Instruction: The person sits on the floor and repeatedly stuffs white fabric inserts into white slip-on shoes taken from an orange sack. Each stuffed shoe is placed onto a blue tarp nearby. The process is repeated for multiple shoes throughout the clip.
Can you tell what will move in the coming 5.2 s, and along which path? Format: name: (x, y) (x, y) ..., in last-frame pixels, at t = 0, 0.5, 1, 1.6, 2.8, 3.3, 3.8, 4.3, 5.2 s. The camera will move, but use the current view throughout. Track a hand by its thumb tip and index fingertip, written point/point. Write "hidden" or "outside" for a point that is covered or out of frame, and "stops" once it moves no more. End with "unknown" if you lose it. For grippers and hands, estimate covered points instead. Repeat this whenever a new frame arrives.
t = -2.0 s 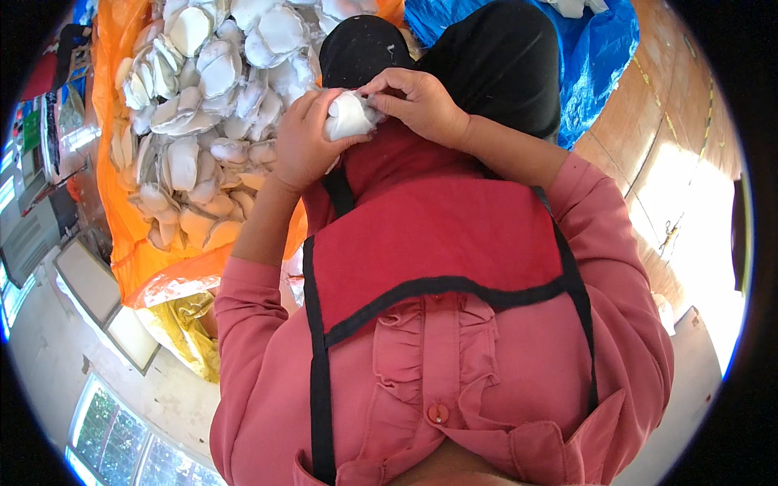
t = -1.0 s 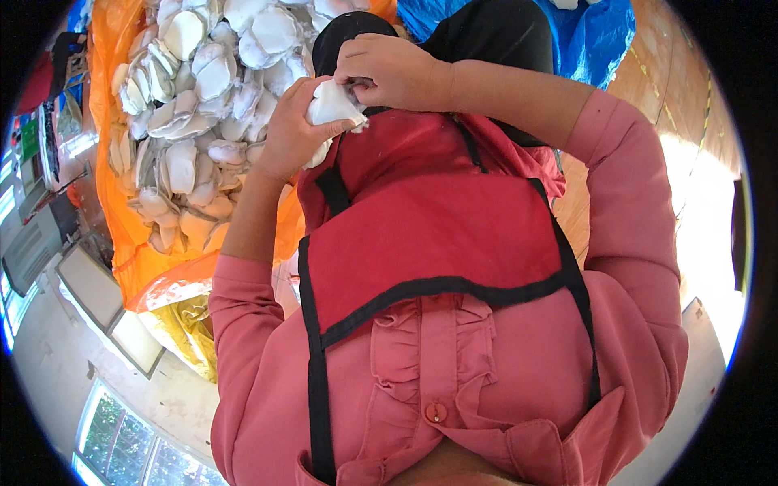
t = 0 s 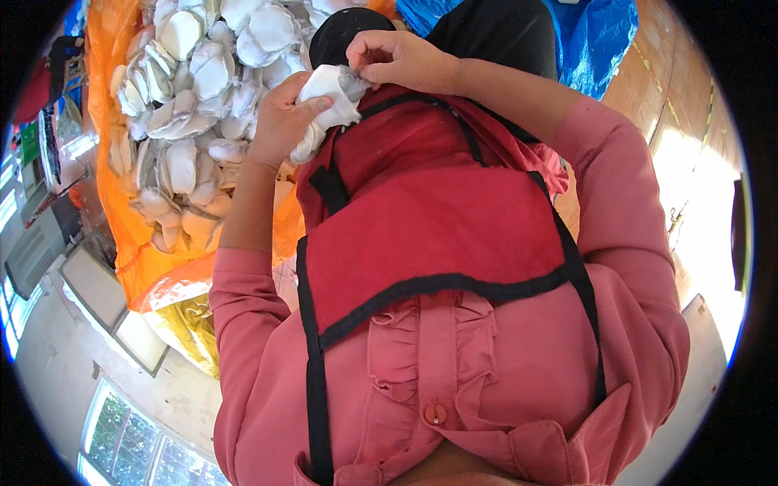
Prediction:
white fabric doll skin with grey head: (325, 101) (321, 99) (320, 96) (283, 107) (332, 84) (339, 74) (343, 77) (338, 74) (360, 75)
left hand: (330, 100)/(327, 83) (319, 79)/(325, 78) (311, 71)/(323, 70) (340, 99)/(320, 54) (354, 74)/(321, 56) (358, 86)/(319, 58) (352, 91)/(324, 61) (343, 73)/(322, 64) (341, 79)/(345, 55)
right hand: (366, 78)/(358, 75) (363, 100)/(348, 72) (340, 100)/(337, 73) (309, 81)/(318, 69) (332, 62)/(348, 49) (328, 47)/(334, 45) (347, 55)/(360, 54) (341, 55)/(362, 49) (364, 84)/(400, 64)

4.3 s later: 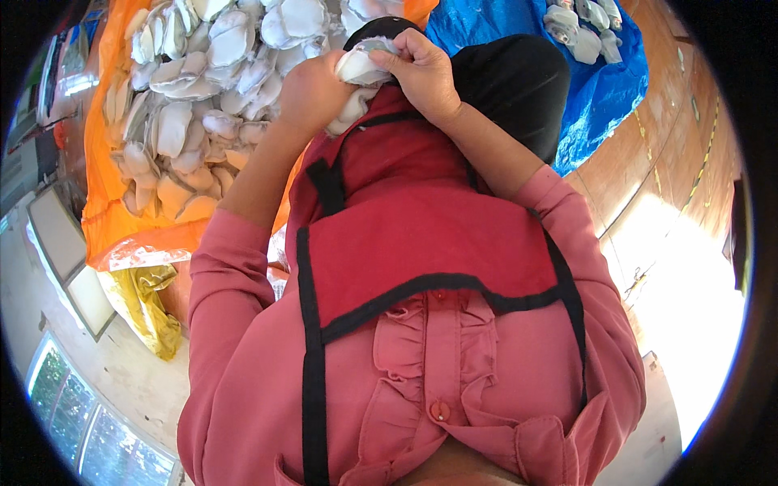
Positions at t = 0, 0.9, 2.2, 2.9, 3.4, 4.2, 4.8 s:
white fabric doll skin with grey head: (360, 75) (382, 82) (392, 77) (394, 72) (393, 79) (384, 68) (373, 60)
left hand: (365, 76)/(346, 62) (363, 80)/(374, 59) (381, 79)/(383, 58) (385, 73)/(379, 49) (384, 99)/(393, 57) (375, 86)/(380, 80) (372, 72)/(345, 72)
right hand: (370, 58)/(391, 58) (385, 91)/(421, 81) (410, 52)/(402, 59) (413, 40)/(400, 45) (391, 41)/(390, 56) (382, 32)/(387, 48) (394, 26)/(389, 17)

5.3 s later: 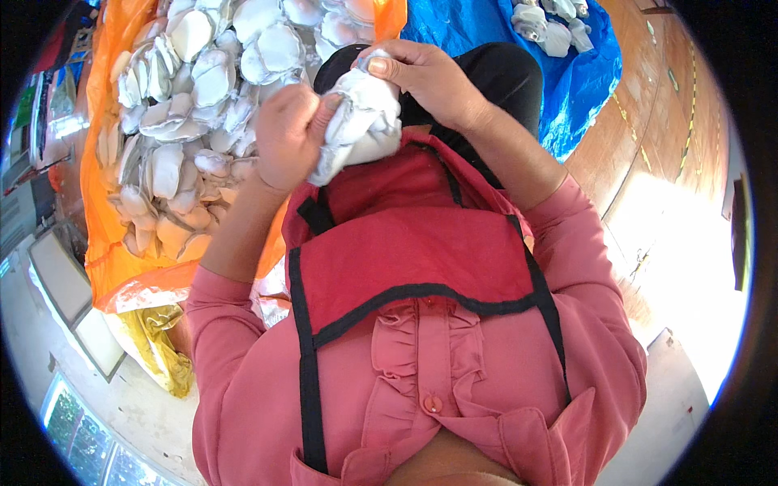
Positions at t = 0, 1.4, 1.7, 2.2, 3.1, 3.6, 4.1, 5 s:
white fabric doll skin with grey head: (360, 119) (373, 162) (365, 161) (379, 175) (365, 138) (373, 158) (366, 164) (352, 176)
left hand: (343, 102)/(311, 121) (360, 141)/(349, 129) (359, 141)/(340, 122) (359, 162)/(354, 150) (353, 119)/(332, 100) (361, 145)/(346, 144) (342, 171)/(335, 157) (338, 169)/(340, 140)
right hand: (364, 68)/(353, 65) (351, 93)/(349, 114) (346, 98)/(356, 109) (349, 111)/(351, 126) (334, 71)/(340, 80) (333, 97)/(342, 109) (376, 166)/(363, 136) (350, 156)/(357, 162)

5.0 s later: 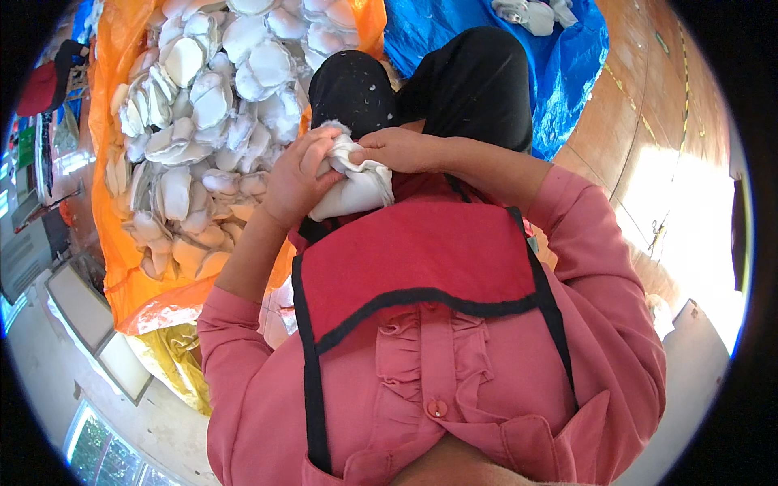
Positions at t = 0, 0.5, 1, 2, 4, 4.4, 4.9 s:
white fabric doll skin with grey head: (353, 176) (353, 174) (353, 182) (335, 191) (340, 187) (338, 178) (332, 153)
left hand: (339, 171)/(336, 143) (333, 160)/(327, 134) (329, 166)/(327, 146) (314, 199)/(298, 169) (328, 198)/(316, 178) (336, 191)/(326, 168) (321, 160)/(326, 126)
right hand: (348, 158)/(358, 164) (343, 156)/(350, 160) (349, 174)/(353, 174) (329, 188)/(342, 174) (319, 169)/(332, 162) (329, 167)/(341, 139) (334, 154)/(353, 126)

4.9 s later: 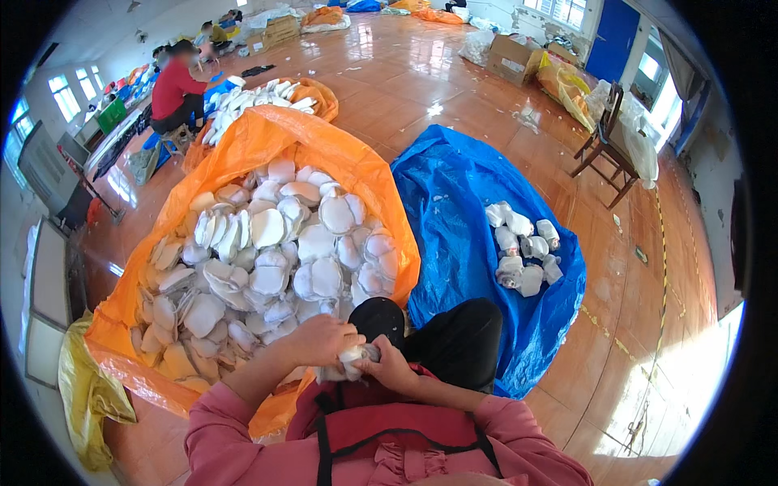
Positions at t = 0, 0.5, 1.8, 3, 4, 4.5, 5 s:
white fabric doll skin with grey head: (351, 361) (345, 320) (357, 314) (352, 350) (367, 420) (359, 410) (353, 409)
left hand: (344, 362)/(357, 342) (349, 327)/(332, 325) (349, 327)/(339, 337) (345, 348)/(356, 329) (350, 436)/(338, 428) (352, 413)/(334, 412) (341, 398)/(326, 410)
right hand: (352, 363)/(370, 349) (349, 336)/(364, 341) (364, 325)/(370, 331) (362, 333)/(367, 338) (379, 414)/(381, 409) (376, 399)/(362, 380) (376, 417)/(353, 384)

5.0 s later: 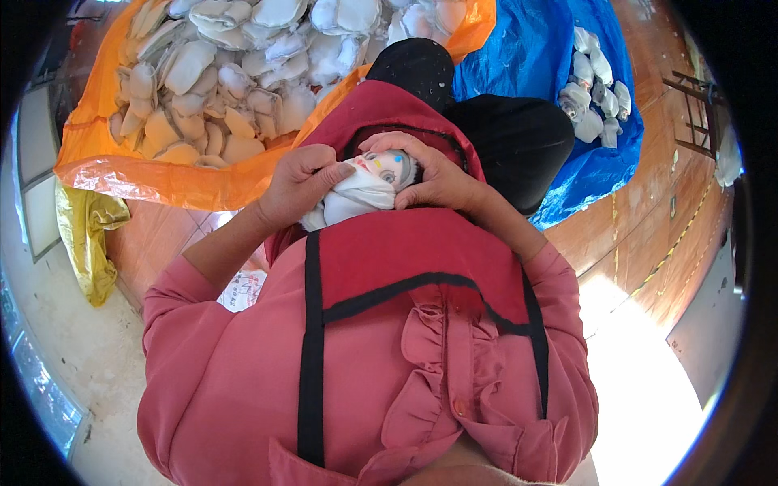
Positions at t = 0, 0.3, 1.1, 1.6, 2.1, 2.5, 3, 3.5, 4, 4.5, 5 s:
white fabric doll skin with grey head: (362, 190) (360, 176) (393, 142) (358, 149) (356, 151) (359, 159) (358, 146) (366, 145) (370, 149) (376, 162) (357, 145)
left hand: (350, 169)/(325, 183) (344, 145)/(332, 171) (375, 106)/(374, 111) (357, 130)/(357, 115) (356, 153)/(351, 121) (351, 161)/(353, 128) (357, 137)/(349, 112) (359, 127)/(358, 115) (363, 144)/(350, 128) (360, 176)/(356, 157) (336, 146)/(324, 139)
right hand: (393, 211)/(372, 152) (370, 189)/(374, 136) (400, 123)/(400, 89) (374, 136)/(372, 100) (367, 133)/(371, 111) (373, 137)/(361, 118) (360, 108)/(363, 105) (364, 98)/(372, 98) (353, 101)/(371, 106) (346, 121)/(361, 127) (378, 147)/(366, 125)

